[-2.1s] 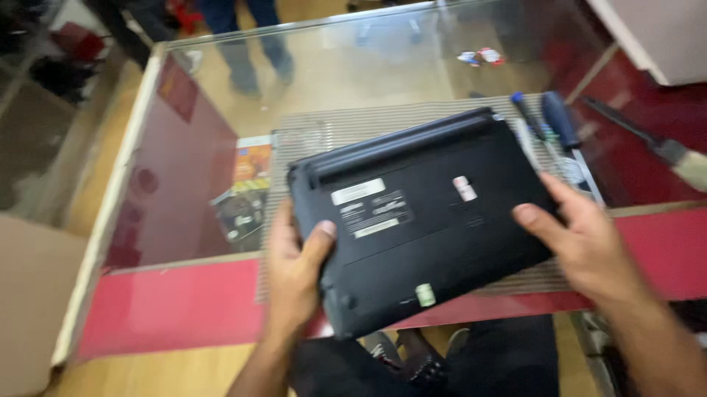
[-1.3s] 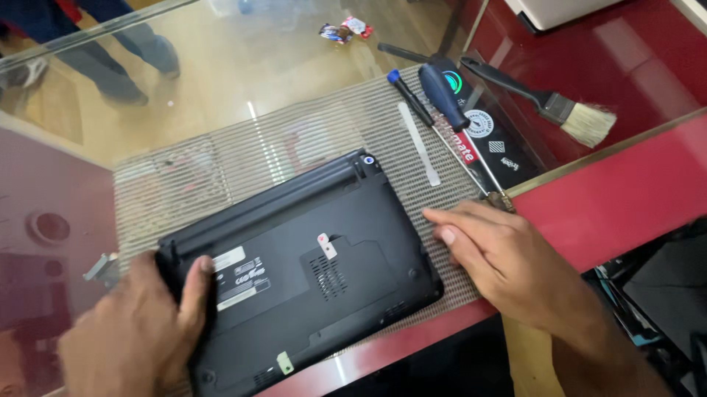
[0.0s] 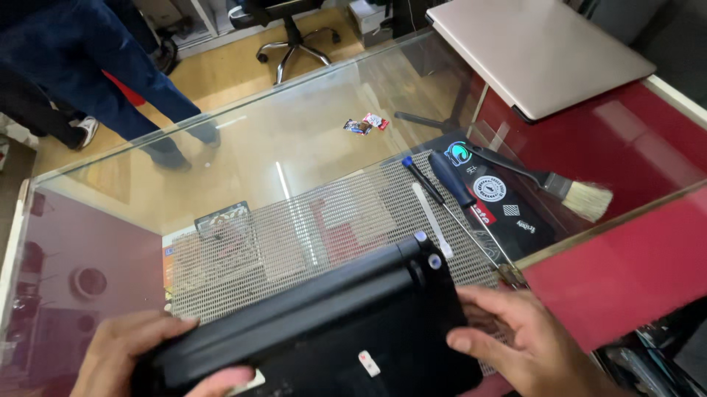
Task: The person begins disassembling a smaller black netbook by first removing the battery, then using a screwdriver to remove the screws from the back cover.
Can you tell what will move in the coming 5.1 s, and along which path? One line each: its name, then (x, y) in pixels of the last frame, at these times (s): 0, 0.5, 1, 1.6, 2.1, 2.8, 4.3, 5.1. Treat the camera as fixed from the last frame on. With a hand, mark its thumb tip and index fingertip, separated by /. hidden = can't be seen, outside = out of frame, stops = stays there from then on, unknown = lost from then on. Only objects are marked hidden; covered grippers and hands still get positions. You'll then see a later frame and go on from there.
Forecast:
black netbook: (320, 342) (331, 322) (339, 330) stops
thin black screwdriver with blue cap: (444, 205) (444, 205) (448, 205) (490, 124) (593, 138) (399, 139) (396, 152) (368, 140)
left hand: (237, 362)/(190, 320) (265, 304)/(248, 283) (270, 307)/(255, 280) (367, 226)/(377, 212) (492, 209)/(496, 210) (358, 170)/(371, 136) (371, 187)/(376, 178) (390, 170)/(363, 155)
right hand: (450, 336)/(438, 291) (416, 306)/(441, 303) (464, 238)/(483, 239) (473, 181)/(481, 204) (556, 214)/(541, 227) (374, 198)/(370, 204) (378, 89)/(406, 65) (346, 101)/(344, 77)

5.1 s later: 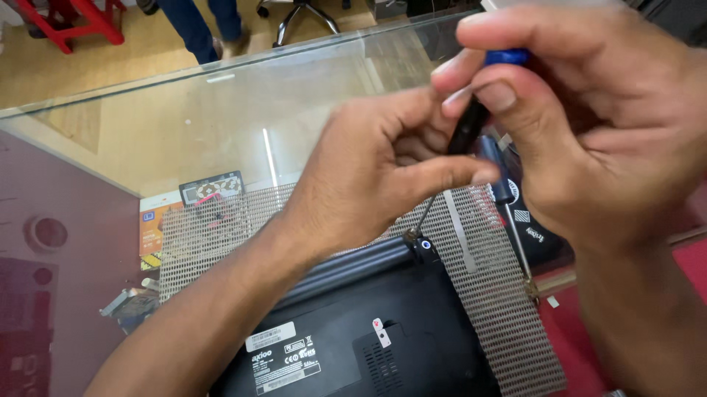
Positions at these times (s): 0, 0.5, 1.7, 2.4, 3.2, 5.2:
thin black screwdriver with blue cap: (464, 138) (477, 130) (423, 158) (460, 149) (445, 150) hidden
left hand: (495, 183)/(458, 157) (473, 165)/(481, 162) (435, 175)/(437, 172) (456, 169)/(453, 176) (473, 180)/(436, 191) (264, 290)/(262, 275)
right hand: (505, 85)/(476, 48) (526, 60)/(486, 49) outside/(471, 38) outside/(474, 30) (488, 57)/(517, 10) unknown

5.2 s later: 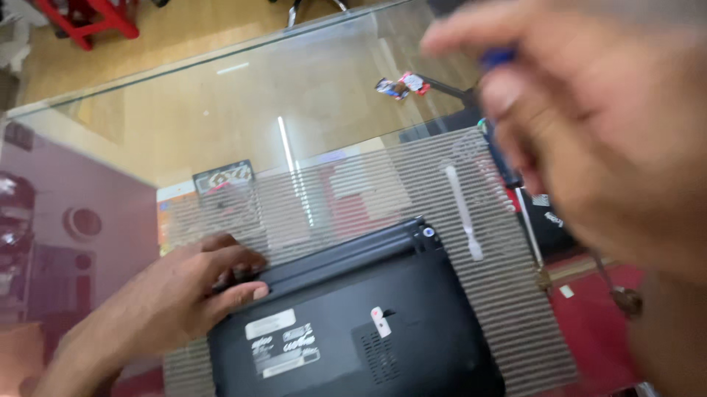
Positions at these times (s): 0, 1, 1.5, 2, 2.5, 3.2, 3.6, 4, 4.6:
black netbook: (353, 325) (362, 338) (365, 338) (354, 327) (354, 324) (352, 329) (349, 333) (351, 335) (356, 345)
thin black screwdriver with blue cap: hidden (480, 250) (487, 267) (500, 251) (470, 254) (454, 261) stops
left hand: (265, 281)/(265, 266) (238, 311)/(255, 275) (242, 316)/(257, 277) (248, 309)/(262, 276) (240, 309)/(264, 275) (235, 311)/(262, 272) (228, 313)/(261, 274) (231, 313)/(261, 267) (208, 319)/(250, 265)

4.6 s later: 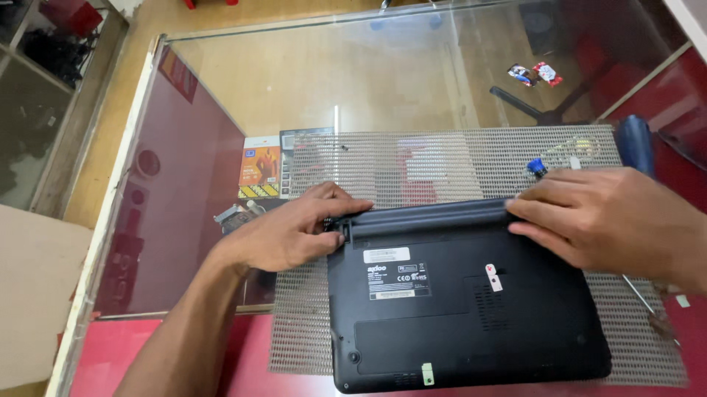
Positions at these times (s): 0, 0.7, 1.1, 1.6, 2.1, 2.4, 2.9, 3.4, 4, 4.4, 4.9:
black netbook: (464, 296) (452, 297) (455, 296) (460, 296) (456, 297) (455, 294) (460, 296) (451, 293) (455, 277) (455, 281) (459, 284)
left hand: (338, 236)/(373, 202) (335, 239)/(370, 207) (356, 245)/(370, 211) (344, 230)/(363, 208) (348, 239)/(362, 214) (356, 247)/(361, 219) (360, 244)/(361, 217) (358, 245)/(367, 214) (358, 243)/(364, 218) (359, 244)/(366, 218) (362, 245)/(373, 211)
right hand: (514, 239)/(501, 210) (376, 242)/(356, 246) (397, 236)/(380, 207) (410, 239)/(392, 208) (394, 235)/(348, 249) (394, 234)/(353, 246) (390, 250)/(396, 216) (418, 200)/(425, 202) (535, 227)/(507, 198) (531, 236)/(498, 204) (535, 228)/(498, 194)

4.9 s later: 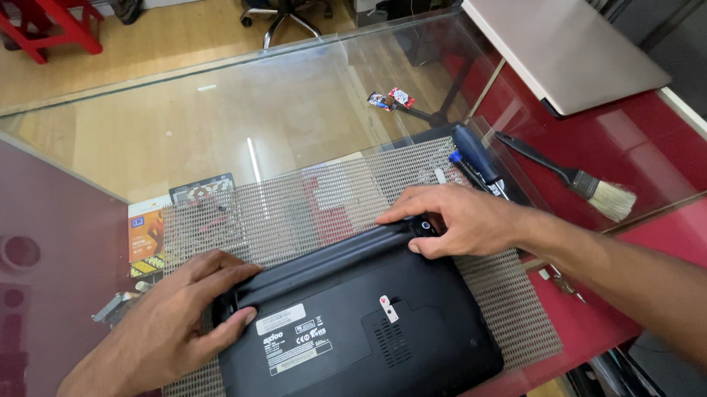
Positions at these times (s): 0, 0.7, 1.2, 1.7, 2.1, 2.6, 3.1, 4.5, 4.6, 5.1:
black netbook: (359, 320) (357, 318) (360, 318) (360, 318) (363, 332) (366, 335) stops
left hand: (251, 311)/(260, 268) (250, 310)/(260, 269) (251, 312)/(261, 270) (250, 310)/(258, 272) (253, 309)/(258, 273) (340, 283)/(318, 252) (317, 267)/(310, 251) (318, 337)/(251, 323) stops
right hand: (413, 245)/(377, 220) (417, 241)/(380, 220) (416, 230)/(385, 214) (411, 243)/(384, 220) (396, 278)/(378, 224) (407, 280)/(391, 222) (391, 274)/(376, 225) (333, 284)/(328, 259) (334, 282)/(334, 259) (335, 291)/(331, 257)

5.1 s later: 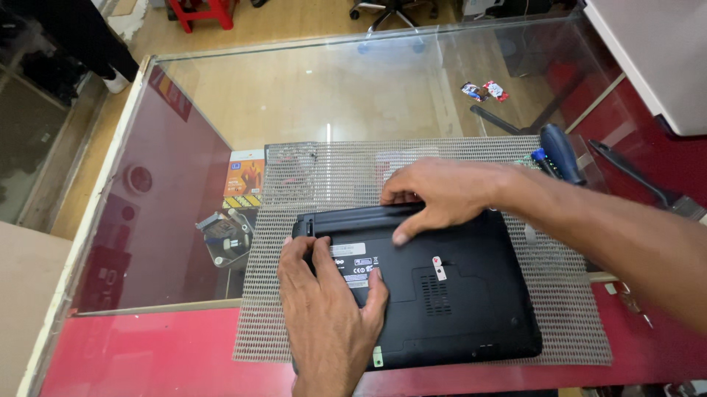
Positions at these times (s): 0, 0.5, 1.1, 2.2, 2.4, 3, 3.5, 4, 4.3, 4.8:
black netbook: (414, 287) (413, 286) (411, 287) (411, 287) (411, 288) (411, 287) (410, 288) (410, 288) (413, 284) (402, 301)
left hand: (373, 270)/(323, 238) (373, 271)/(323, 239) (374, 273)/(323, 239) (371, 270)/(323, 241) (370, 270)/(322, 241) (372, 271)/(323, 240) (373, 271)/(323, 240) (374, 273)/(321, 240) (355, 279)/(293, 231) (298, 263)/(290, 239)
right hand: (396, 238)/(398, 214) (381, 232)/(383, 204) (379, 239)/(400, 203) (481, 219)/(428, 198) (478, 220)/(431, 198) (414, 229)/(397, 204) (399, 235)/(408, 210) (400, 227)/(410, 212) (386, 252)/(388, 207) (374, 256)/(381, 209)

